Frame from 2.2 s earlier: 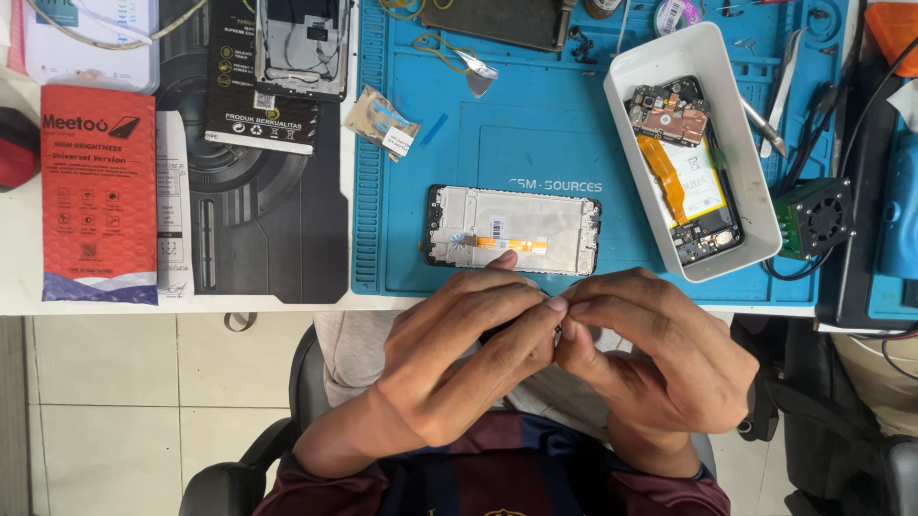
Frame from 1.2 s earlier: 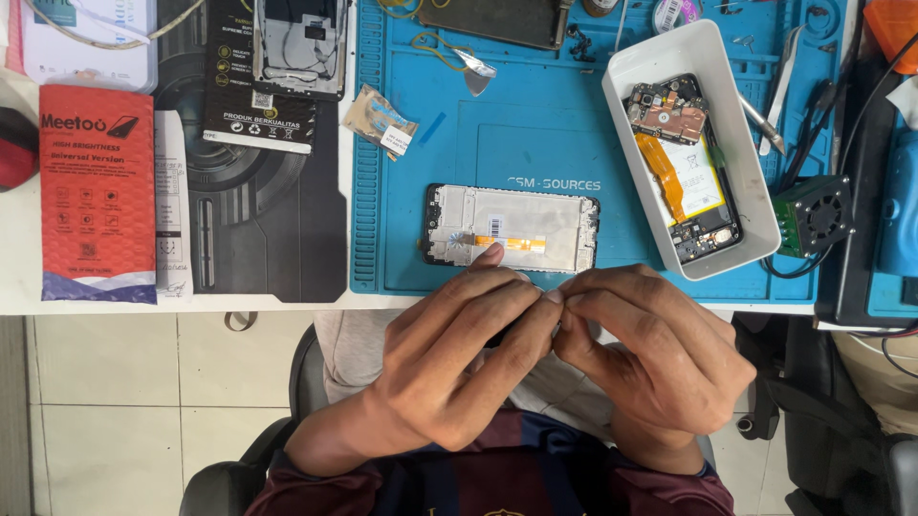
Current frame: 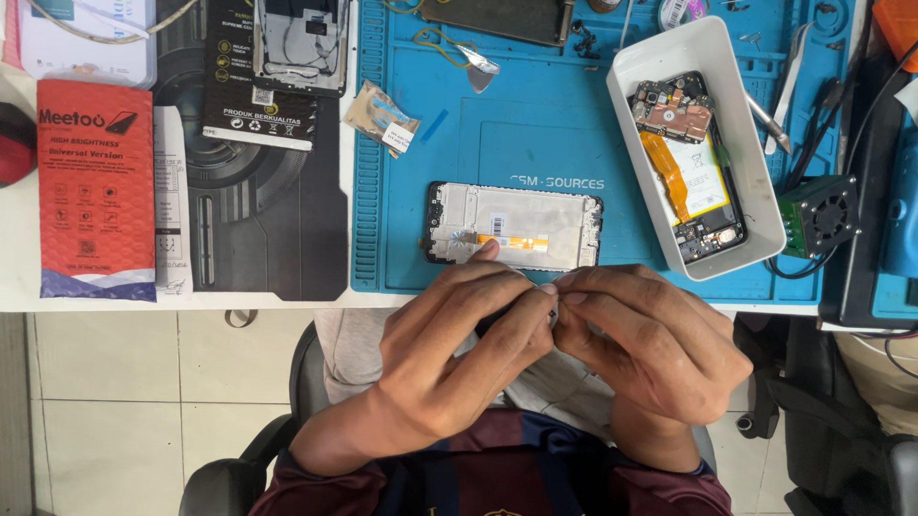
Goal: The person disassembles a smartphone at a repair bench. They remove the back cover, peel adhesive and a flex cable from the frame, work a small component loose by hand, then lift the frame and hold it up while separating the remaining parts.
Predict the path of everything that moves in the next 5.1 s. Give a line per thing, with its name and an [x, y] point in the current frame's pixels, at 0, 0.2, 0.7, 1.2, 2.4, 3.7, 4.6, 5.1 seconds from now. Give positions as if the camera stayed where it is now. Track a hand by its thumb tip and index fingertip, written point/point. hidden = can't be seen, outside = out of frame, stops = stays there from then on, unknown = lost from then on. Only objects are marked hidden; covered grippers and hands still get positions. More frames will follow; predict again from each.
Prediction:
left hand: [537, 300]/[545, 284] [540, 299]/[546, 286] [542, 305]/[540, 285] [552, 312]/[542, 297] [572, 330]/[542, 295] [567, 314]/[537, 283] stops
right hand: [544, 295]/[589, 284] [540, 295]/[586, 284] [533, 292]/[577, 281] [593, 319]/[578, 296] [561, 327]/[564, 318] [558, 315]/[559, 300] [560, 314]/[559, 300] [563, 313]/[560, 309]

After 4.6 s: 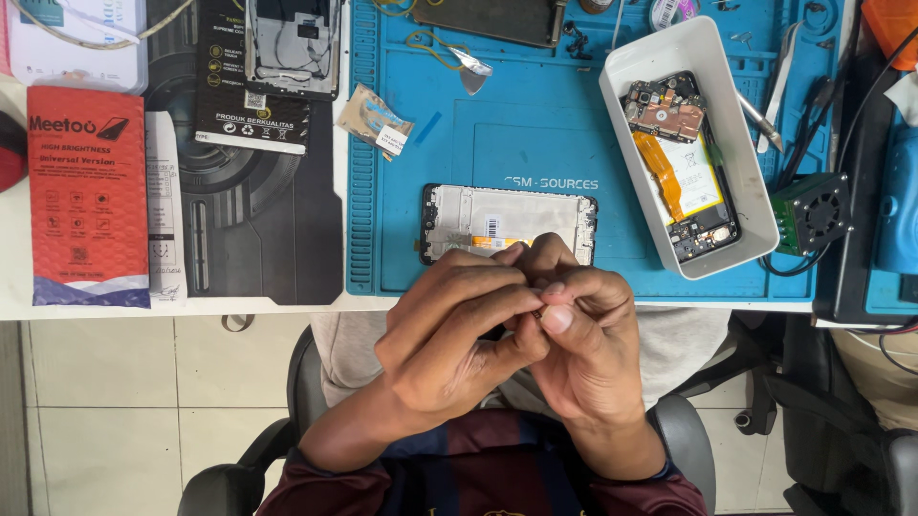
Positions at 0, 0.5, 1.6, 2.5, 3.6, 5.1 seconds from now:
small thin dark flex cable: [541, 308] [541, 312] [538, 298] [547, 288] [549, 293] [578, 331]
left hand: [562, 319]/[528, 285] [562, 319]/[530, 288] [562, 314]/[529, 282] [540, 299]/[530, 282] [563, 296]/[550, 287] [577, 353]/[570, 322]
right hand: [554, 315]/[553, 301] [556, 314]/[554, 310] [554, 310]/[554, 299] [556, 288]/[562, 277] [641, 311]/[670, 273] [564, 331]/[591, 320]

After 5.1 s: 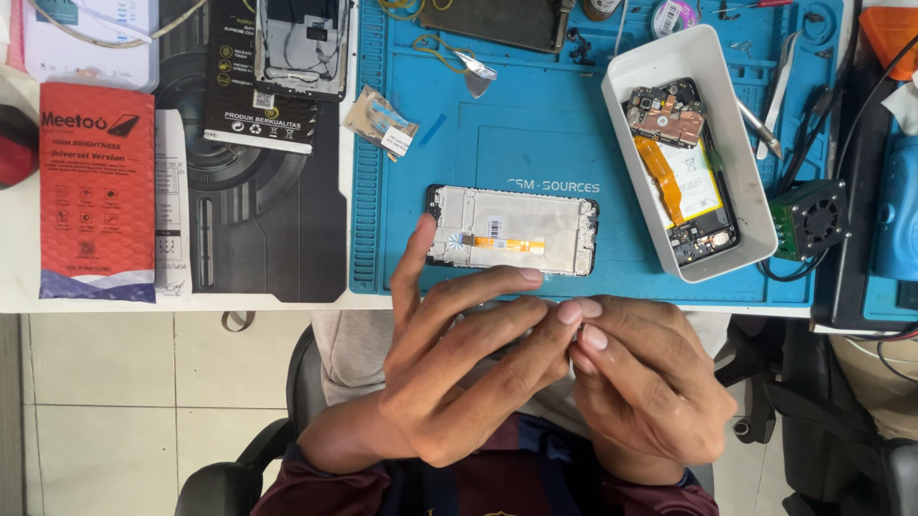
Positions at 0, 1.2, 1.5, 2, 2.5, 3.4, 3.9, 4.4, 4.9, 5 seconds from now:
small thin dark flex cable: [579, 328] [577, 330] [573, 314] [579, 305] [577, 303] [584, 307] [568, 304] [519, 263] [457, 213] [451, 208]
left hand: [578, 350]/[573, 319] [576, 343]/[570, 311] [569, 334]/[564, 297] [568, 311]/[572, 283] [565, 310]/[570, 282] [567, 320]/[574, 295] [557, 310]/[557, 296] [500, 254]/[507, 251] [429, 204]/[432, 189] [425, 201]/[426, 186]
right hand: [566, 329]/[592, 318] [563, 329]/[596, 322] [570, 322]/[617, 300] [581, 269]/[612, 279] [576, 268]/[614, 280] [582, 261]/[601, 285] [576, 288]/[583, 301] [602, 281]/[605, 288] [564, 120]/[569, 74] [560, 129]/[562, 95]

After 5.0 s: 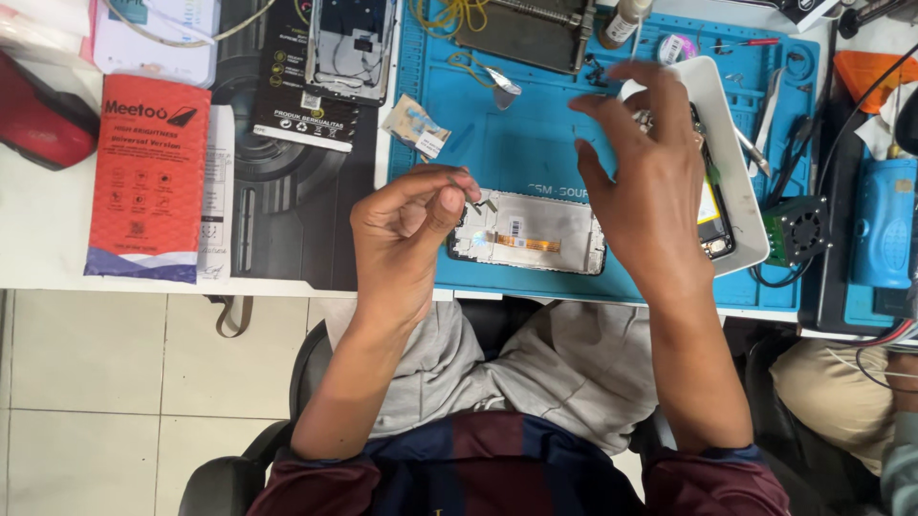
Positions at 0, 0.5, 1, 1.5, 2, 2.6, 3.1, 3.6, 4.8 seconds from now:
small thin dark flex cable: [483, 205] [497, 228] [517, 233] [524, 241] [505, 262] [491, 275] stops
left hand: [460, 198]/[462, 184] [486, 229]/[484, 212] [500, 247]/[505, 226] [498, 257]/[515, 237] [483, 262]/[477, 220] [458, 271]/[469, 252] [454, 271]/[466, 250] [448, 284]/[468, 261] [467, 297]/[480, 271]
right hand: [580, 140]/[586, 110] [530, 256]/[538, 231] [523, 243]/[531, 225] [536, 248]/[537, 230] [534, 272]/[536, 259] [517, 287]/[524, 282] stops

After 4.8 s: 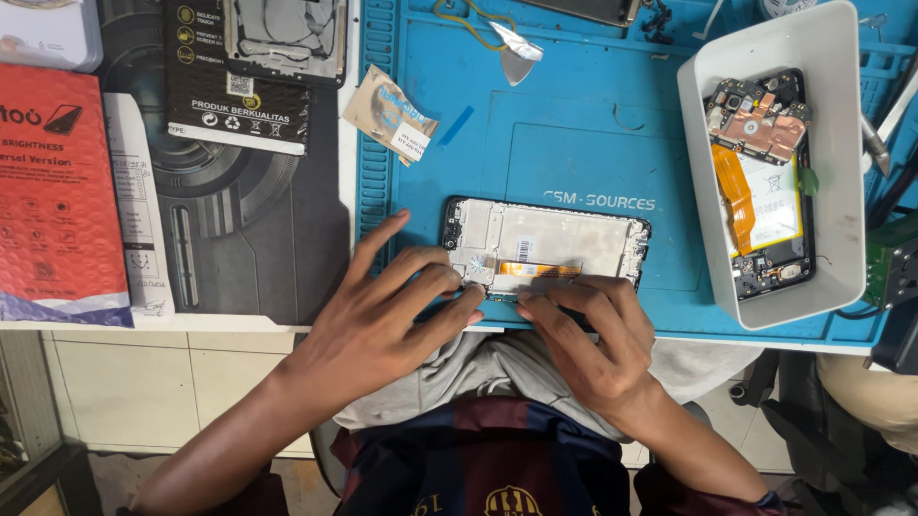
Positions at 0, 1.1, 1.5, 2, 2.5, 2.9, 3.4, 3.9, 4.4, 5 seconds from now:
left hand: [463, 320]/[478, 293] [474, 316]/[475, 291] [471, 316]/[474, 292] [456, 313]/[472, 293] [442, 295]/[470, 291] [429, 287]/[475, 289] [441, 296]/[470, 292] [475, 287]/[474, 278] [483, 292]/[477, 282] [485, 287]/[472, 281]
right hand: [525, 307]/[530, 295] [522, 307]/[529, 292] [507, 313]/[521, 294] [544, 311]/[575, 196] [550, 303]/[575, 199] [549, 302]/[573, 195] [550, 304]/[571, 199] [549, 306]/[576, 202] [549, 304]/[576, 197] [550, 304]/[577, 194]

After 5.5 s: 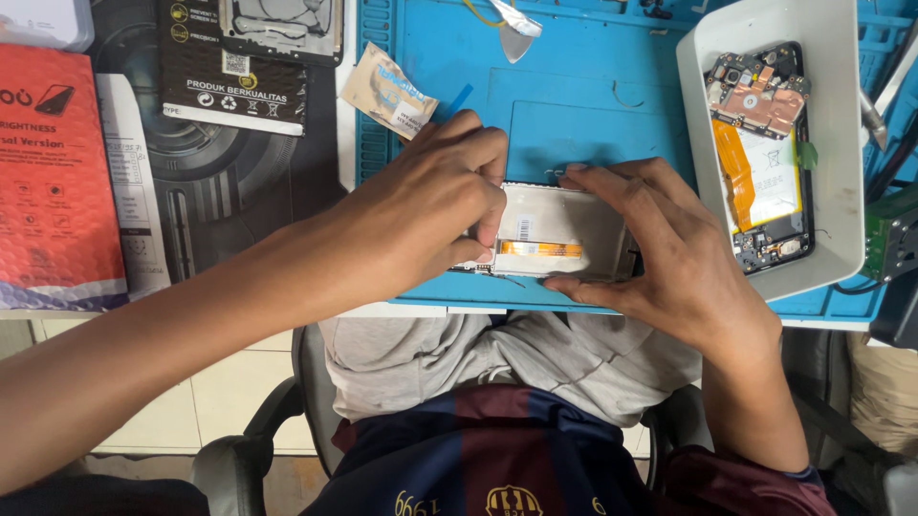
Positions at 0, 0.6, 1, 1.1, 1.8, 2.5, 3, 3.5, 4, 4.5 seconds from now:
phone display frame with orange ribbon: [539, 231] [539, 231] [540, 231] [540, 231] [541, 231] [544, 232] [545, 232] [546, 233] [537, 230] [632, 218]
left hand: [483, 260]/[471, 248] [483, 269]/[467, 248] [483, 269]/[462, 250] [483, 269]/[460, 251] [484, 271]/[461, 252] [481, 273]/[462, 244] [480, 270]/[454, 242] [478, 267]/[460, 242] [468, 218]/[463, 172] [587, 348]/[583, 226]
right hand: [551, 282]/[579, 169] [551, 286]/[577, 170] [551, 284]/[577, 171] [551, 284]/[578, 171] [551, 283]/[578, 169] [509, 292]/[516, 269] [511, 286]/[514, 276] [508, 283]/[514, 275] [540, 282]/[577, 177] [565, 324]/[787, 310]

